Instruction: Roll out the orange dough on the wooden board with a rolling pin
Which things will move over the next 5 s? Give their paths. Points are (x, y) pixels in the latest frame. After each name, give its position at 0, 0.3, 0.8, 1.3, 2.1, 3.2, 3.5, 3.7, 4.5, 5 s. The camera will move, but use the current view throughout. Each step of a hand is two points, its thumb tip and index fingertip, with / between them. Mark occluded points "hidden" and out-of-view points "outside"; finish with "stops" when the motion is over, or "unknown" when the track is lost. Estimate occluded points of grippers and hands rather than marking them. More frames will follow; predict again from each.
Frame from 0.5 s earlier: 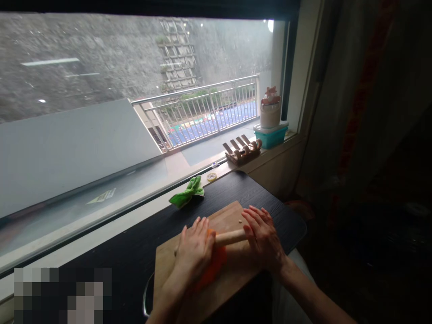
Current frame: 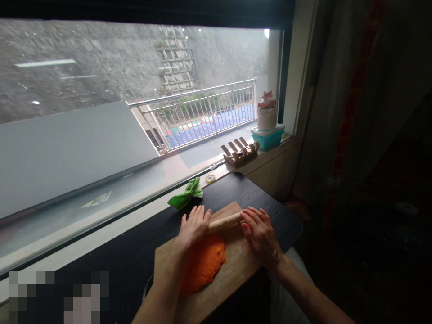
wooden rolling pin: (215, 226) (216, 244) (217, 246) (217, 228) (217, 248) (216, 227) (216, 251) (216, 228) (217, 231) (214, 244)
left hand: (207, 215)/(209, 210) (206, 244)/(202, 227) (206, 250)/(204, 232) (207, 221)/(206, 215) (209, 255)/(203, 234) (207, 218)/(203, 213) (211, 262)/(205, 239) (207, 217)/(202, 212) (208, 222)/(207, 218) (202, 260)/(199, 239)
right hand: (245, 225)/(240, 213) (245, 226)/(239, 214) (246, 225)/(240, 213) (247, 225)/(241, 212) (247, 225)/(240, 214) (246, 226)/(241, 214) (246, 227)/(240, 215) (246, 226)/(240, 215) (244, 231)/(237, 219) (207, 224)/(209, 212)

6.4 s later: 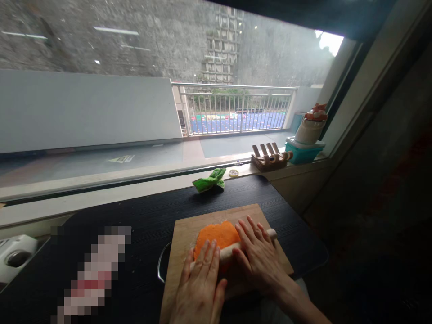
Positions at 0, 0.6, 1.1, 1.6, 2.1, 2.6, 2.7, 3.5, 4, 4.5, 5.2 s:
wooden rolling pin: (234, 250) (224, 241) (201, 230) (185, 241) (194, 258) (202, 260) (196, 257) (180, 255) (193, 253) (203, 261) (194, 262)
left hand: (219, 279)/(221, 249) (208, 258)/(210, 235) (188, 242)/(194, 240) (166, 271)/(171, 261) (180, 291)/(184, 266) (189, 301)/(197, 277) (184, 294)/(190, 271) (167, 290)/(170, 269) (180, 284)/(183, 264) (189, 300)/(197, 279) (188, 303)/(191, 281)
right hand: (234, 249)/(235, 223) (220, 227)/(223, 212) (188, 205)/(191, 198) (165, 217)/(170, 212) (188, 233)/(188, 223) (200, 236)/(198, 220) (192, 234)/(191, 219) (162, 233)/(168, 215) (186, 234)/(188, 220) (210, 243)/(208, 223) (182, 244)/(181, 227)

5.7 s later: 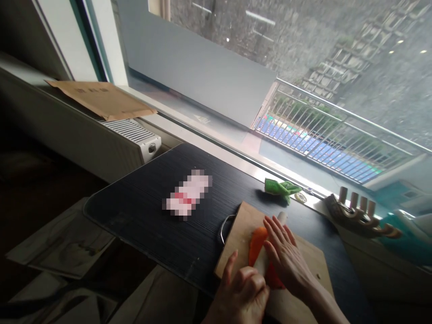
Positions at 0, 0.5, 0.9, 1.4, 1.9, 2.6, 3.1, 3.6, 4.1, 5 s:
wooden rolling pin: (264, 255) (265, 254) (244, 240) (260, 250) (270, 256) (266, 250) (267, 253) (265, 224) (266, 221) (269, 234)
left hand: (266, 297)/(272, 289) (268, 300)/(274, 292) (235, 267)/(243, 247) (251, 278)/(262, 266) (264, 294)/(271, 290) (259, 285)/(274, 274) (248, 282)/(267, 273) (248, 225)/(255, 216) (261, 207)/(258, 203) (257, 232)/(259, 215)
right hand: (266, 241)/(263, 221) (266, 244)/(265, 223) (229, 209)/(235, 194) (254, 229)/(258, 214) (273, 255)/(280, 232) (267, 246)/(271, 225) (266, 255)/(273, 231) (268, 220)/(269, 211) (272, 214)/(273, 207) (273, 254)/(281, 232)

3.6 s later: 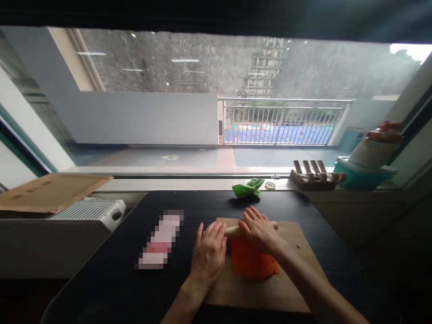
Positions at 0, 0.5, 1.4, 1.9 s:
wooden rolling pin: (240, 230) (242, 226) (247, 237) (249, 241)
left hand: (223, 240)/(228, 228) (231, 217)/(230, 214) (235, 242)/(233, 224) (234, 250)/(234, 230)
right hand: (241, 225)/(243, 216) (243, 217)/(246, 210) (255, 253)/(256, 229) (258, 268)/(260, 238)

